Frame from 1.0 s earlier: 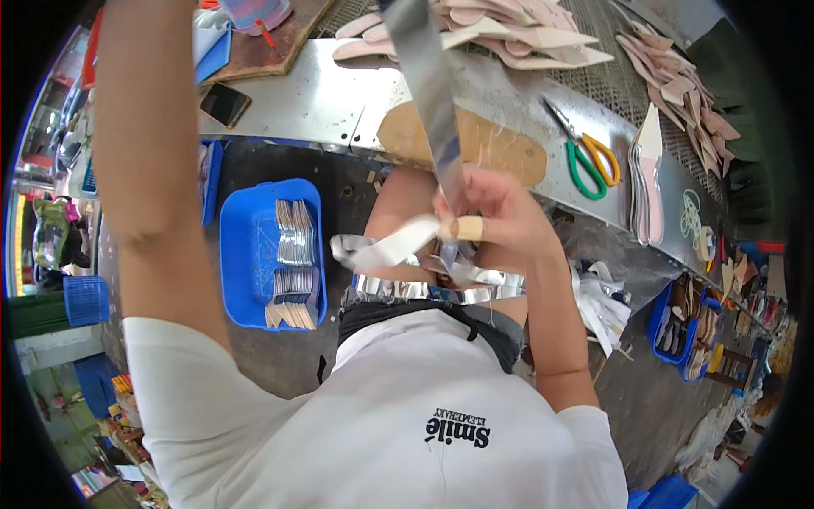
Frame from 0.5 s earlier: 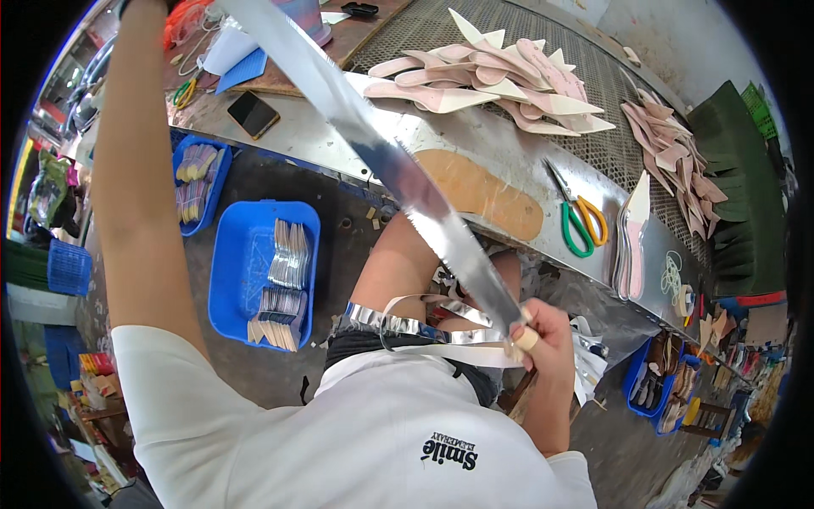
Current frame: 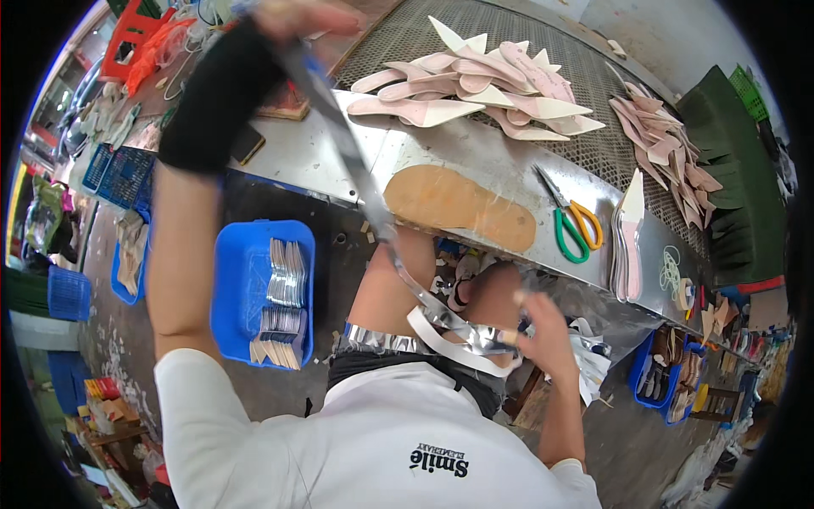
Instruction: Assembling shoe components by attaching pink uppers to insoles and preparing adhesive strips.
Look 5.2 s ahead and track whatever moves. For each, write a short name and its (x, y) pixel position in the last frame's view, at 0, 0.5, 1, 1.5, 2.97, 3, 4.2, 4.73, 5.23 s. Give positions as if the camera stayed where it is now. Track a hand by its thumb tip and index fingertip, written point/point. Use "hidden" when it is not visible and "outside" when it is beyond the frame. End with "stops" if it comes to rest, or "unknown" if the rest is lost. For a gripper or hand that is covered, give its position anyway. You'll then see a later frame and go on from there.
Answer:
shiny silver foil strip: (365, 191) (548, 193) (523, 207) (558, 187) (494, 218) (495, 220) (446, 166) (463, 178) (468, 189)
pink insole with pointed cream toe: hidden (471, 48) (485, 42) (485, 82) (454, 180) (456, 183) (441, 189) (455, 194) (462, 200)
second pink insole with cream toe: hidden hidden (442, 47) (528, 77) (429, 112) (429, 112) hidden hidden hidden
left hand: (295, 18)/(339, 28) (417, 63)/(409, 60) (461, 11)/(450, 8) (472, 39)/(476, 29) (418, 147)/(400, 114) (425, 150)/(406, 110) (430, 173)/(428, 152) (434, 175)/(449, 165) (451, 188)/(465, 179)
right hand: (508, 329)/(518, 298) (542, 202)/(533, 201) (524, 208)/(520, 211) (568, 175)/(562, 164) (501, 229)/(501, 219) (505, 228)/(504, 219) (461, 174)/(460, 162) (476, 190)/(475, 184) (481, 198)/(487, 194)

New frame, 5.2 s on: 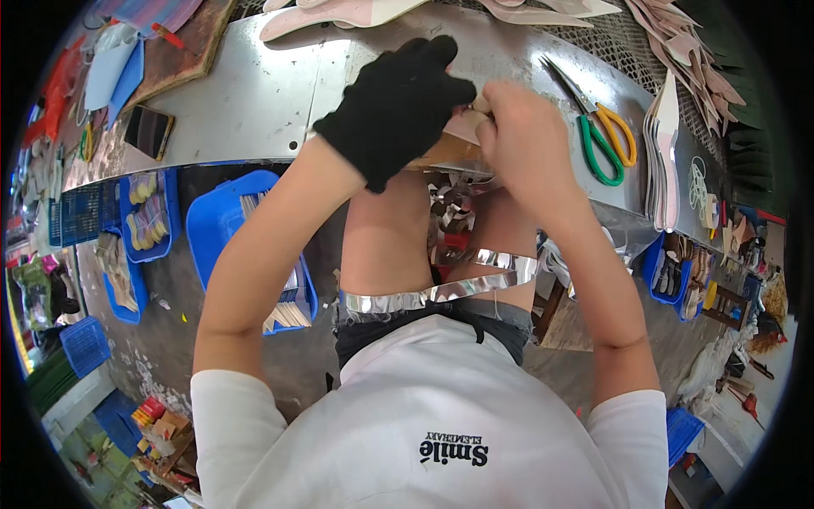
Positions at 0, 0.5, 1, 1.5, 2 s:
shiny silver foil strip: (466, 109) (506, 126) (521, 154) (492, 219) (292, 115)
pink insole with pointed cream toe: (460, 129) (484, 140) (454, 137) (451, 243) hidden
left hand: (440, 111)/(459, 96) (476, 129)/(487, 106) (508, 148)/(511, 128) (428, 266)/(421, 238) unknown
right hand: (488, 121)/(495, 113) (537, 137)/(537, 125) (537, 165)/(545, 156) (550, 237)/(535, 220) (543, 212)/(499, 239)

